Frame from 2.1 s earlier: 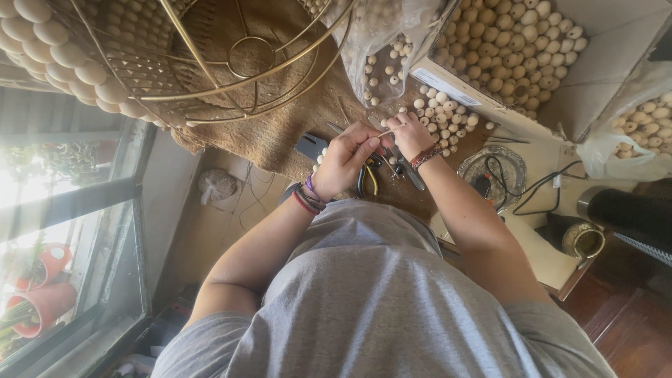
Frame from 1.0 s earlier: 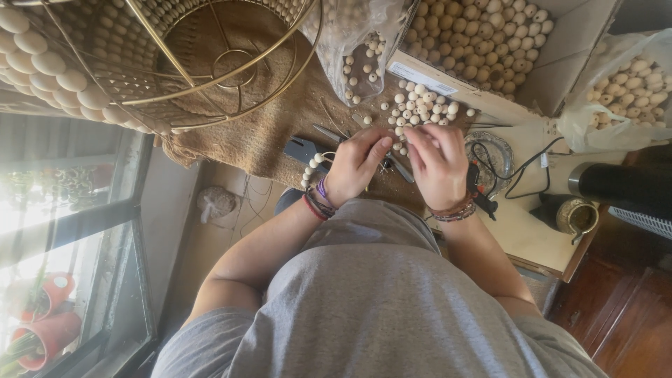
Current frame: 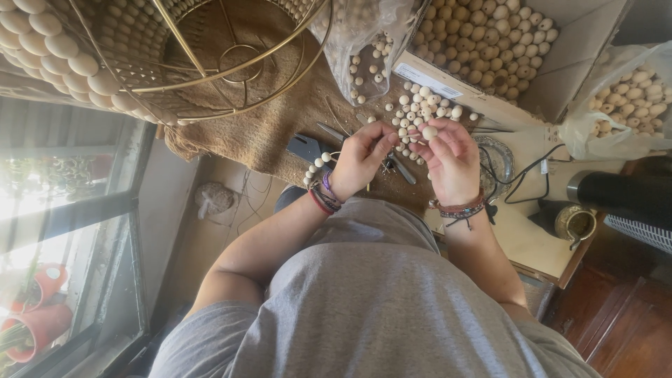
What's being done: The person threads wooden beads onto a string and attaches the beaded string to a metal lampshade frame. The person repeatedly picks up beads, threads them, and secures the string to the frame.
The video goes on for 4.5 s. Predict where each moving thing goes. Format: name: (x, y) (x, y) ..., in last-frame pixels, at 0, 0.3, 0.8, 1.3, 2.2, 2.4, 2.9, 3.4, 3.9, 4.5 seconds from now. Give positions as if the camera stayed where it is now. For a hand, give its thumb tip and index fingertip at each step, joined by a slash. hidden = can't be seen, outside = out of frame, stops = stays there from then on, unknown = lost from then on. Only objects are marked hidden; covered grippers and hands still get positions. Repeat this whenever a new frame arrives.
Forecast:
string of wooden beads: (317, 164) (317, 163) (328, 158) (338, 141) (339, 142) (338, 143) (334, 139) (337, 142) (339, 147) (344, 132)
wooden bead: (429, 132) (428, 133) (395, 145) hidden hidden hidden hidden hidden hidden hidden
wooden bead: hidden hidden hidden hidden (430, 130) (412, 136) hidden hidden hidden hidden
wooden bead: hidden hidden hidden hidden hidden hidden (430, 106) (428, 115) (428, 134) hidden
left hand: (393, 135)/(398, 142) (394, 135)/(397, 144) (402, 145)/(408, 143) (394, 115)/(400, 125) (411, 131)/(408, 144) (409, 133)/(410, 119) (397, 122)/(396, 135) (409, 129)/(411, 136) (414, 132)/(413, 142) (413, 110)/(420, 120)
right hand: (431, 139)/(431, 120) (428, 137)/(430, 122) (399, 150)/(398, 135) (422, 122)/(424, 107) (429, 139)/(432, 122) (418, 143)/(418, 127) (419, 101)/(427, 94) (425, 122)/(433, 106) (424, 141)/(433, 125) (488, 65)/(491, 59)

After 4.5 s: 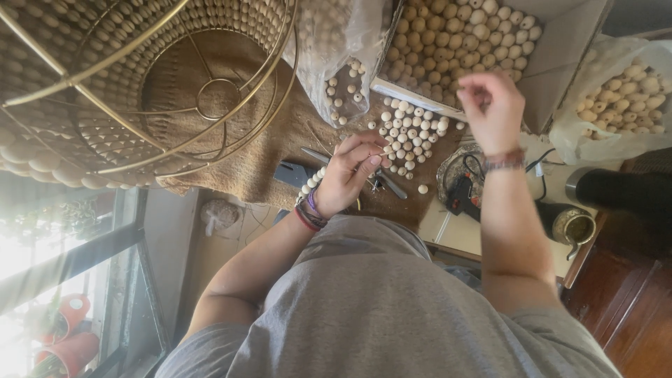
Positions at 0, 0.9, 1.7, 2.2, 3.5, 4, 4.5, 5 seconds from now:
string of wooden beads: (312, 183) (315, 163) (297, 212) (295, 221) (300, 207) (303, 204) (306, 202) (309, 200)
large wooden bead: hidden (478, 21) (400, 161) hidden hidden hidden hidden hidden
large wooden bead: hidden (469, 42) (409, 176) hidden (390, 171) hidden hidden hidden
left hand: (379, 155)/(389, 162) (382, 135)/(392, 141) (371, 178)/(374, 187) (359, 177)/(374, 152) (365, 178)/(373, 175) (361, 162)/(370, 174) (360, 163)/(370, 175) (373, 174)/(379, 186)
right hand: (460, 86)/(462, 81) (480, 20)/(475, 12) (411, 157)/(390, 151) (365, 181)/(364, 164) (393, 175)/(384, 154) (439, 145)/(436, 139) (395, 155)/(393, 141) (434, 149)/(436, 139)

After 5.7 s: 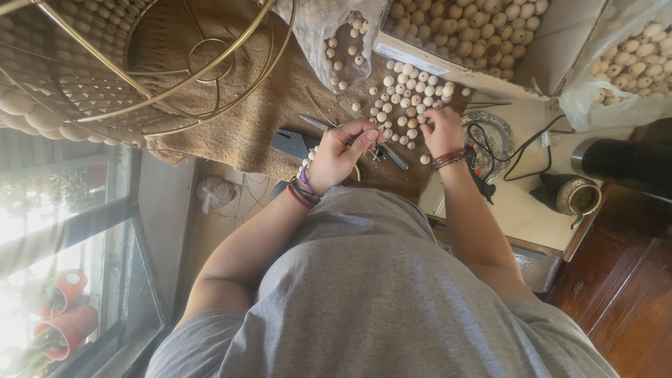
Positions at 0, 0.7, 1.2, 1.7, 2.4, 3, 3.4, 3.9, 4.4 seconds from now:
string of wooden beads: (311, 156) (309, 161) (301, 167) (303, 165) (298, 165) (299, 165) (298, 163) hidden hidden
wooden bead: hidden (420, 122) (408, 131) hidden hidden hidden hidden hidden hidden
wooden bead: hidden hidden (426, 134) (418, 131) (406, 128) (396, 129) hidden hidden hidden
left hand: (375, 130)/(380, 141) (388, 138)/(390, 150) (378, 147)/(379, 160) (378, 143)/(384, 135) (375, 137)/(377, 145) (373, 141)/(374, 148) (369, 142)/(374, 125) (344, 120)/(352, 126) (351, 125)/(358, 126)
right hand: (422, 125)/(425, 114) (423, 129)/(415, 110) (409, 137)/(407, 118) (372, 153)/(370, 137) (406, 135)/(398, 113) (398, 137)/(400, 120) (379, 143)/(373, 126) (379, 111)/(374, 106) (379, 120)/(378, 108)

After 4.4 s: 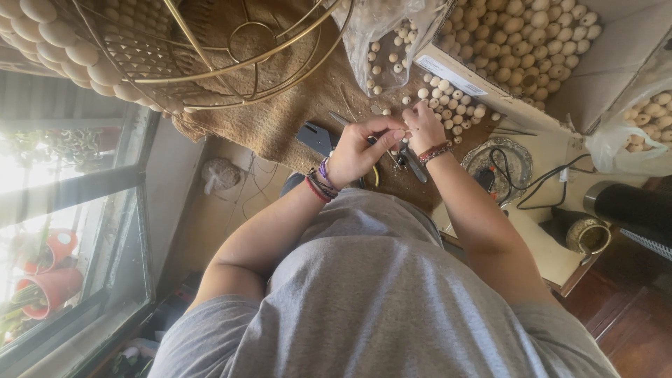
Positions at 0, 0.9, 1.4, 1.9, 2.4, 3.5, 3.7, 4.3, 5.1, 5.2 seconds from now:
wooden bead: hidden hidden hidden hidden hidden hidden hidden (437, 126) (432, 139) (443, 134)
left hand: (401, 131)/(406, 133) (422, 136)/(425, 142) (421, 140)/(421, 145) (412, 132)/(420, 137) (421, 134)/(421, 148) (415, 129)/(421, 136) (412, 127)/(419, 132) (417, 119)/(421, 126) (419, 134)/(419, 145) (420, 134)/(420, 150)
right hand: (406, 130)/(408, 119) (458, 116)/(436, 118) (457, 128)/(434, 125) (418, 139)/(417, 132) (447, 132)/(442, 110) (437, 123)/(438, 119) (426, 132)/(428, 124) (435, 130)/(441, 116) (430, 147)/(437, 128) (441, 143)/(446, 125)

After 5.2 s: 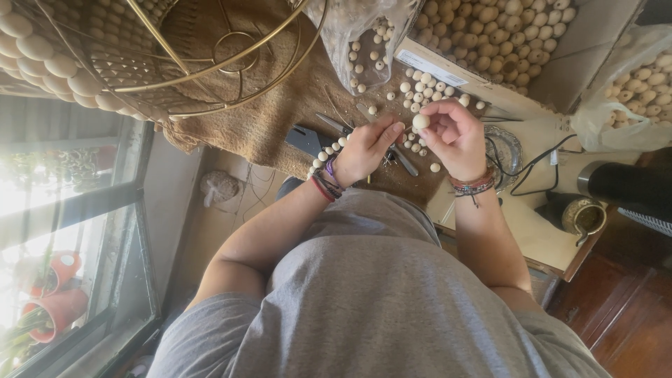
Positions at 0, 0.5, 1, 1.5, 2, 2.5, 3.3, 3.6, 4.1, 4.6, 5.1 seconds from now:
string of wooden beads: (329, 151) (328, 150) (323, 153) (328, 151) (322, 158) (342, 152) (371, 142) (366, 135) (366, 135) (362, 130) (355, 125)
wooden bead: hidden hidden hidden (424, 122) (395, 126) hidden hidden hidden hidden hidden hidden
left hand: (398, 123)/(401, 139) (400, 125)/(404, 132) (397, 121)/(402, 133) (406, 124)/(407, 134) (406, 130)/(412, 130) (386, 100)/(398, 107) (390, 69)/(401, 72) (375, 71)/(384, 76) (367, 70)/(375, 77) (346, 89)/(355, 94) (332, 84)/(341, 86)
right hand: (420, 130)/(423, 112) (439, 108)/(437, 96) (420, 116)/(422, 107) (425, 130)/(428, 114) (408, 131)/(414, 105) (422, 120)/(423, 112) (381, 111)/(388, 134) (420, 96)/(405, 95) (426, 101)/(417, 97) (383, 87)/(381, 78) (355, 86)/(354, 79)

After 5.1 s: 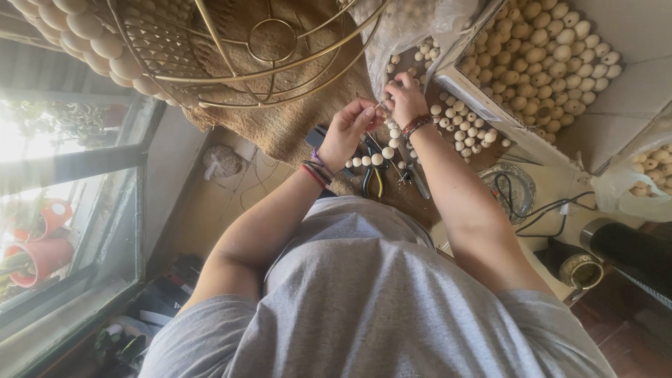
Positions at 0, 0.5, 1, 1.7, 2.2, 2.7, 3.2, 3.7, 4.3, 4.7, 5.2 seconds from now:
string of wooden beads: (387, 152) (393, 158) (344, 180) (349, 176) (350, 177) (346, 184) stops
wooden bead: hidden (441, 116) (458, 140) (462, 150) hidden hidden hidden hidden hidden hidden hidden
wooden bead: hidden hidden hidden hidden hidden (487, 157) (466, 151) hidden hidden hidden hidden
wooden bead: hidden hidden hidden hidden hidden hidden hidden hidden (436, 130) (462, 150) (460, 154)
left hand: (373, 107)/(381, 110) (399, 111)/(407, 114) (444, 149)/(446, 156) (439, 153)/(442, 154) (447, 154)/(449, 155) (445, 146)/(446, 151) (437, 146)/(434, 150) (429, 141)/(427, 145) (426, 144)/(424, 150) (437, 152)/(434, 158) (438, 154)/(434, 159)
right hand: (386, 100)/(387, 93) (438, 120)/(437, 112) (478, 135)/(462, 130) (463, 155)/(457, 142) (460, 156)/(454, 147) (504, 144)/(475, 149) (467, 149)/(468, 142) (430, 135)/(439, 127) (434, 131)/(440, 122) (459, 155)/(464, 141) (458, 156)/(462, 142)

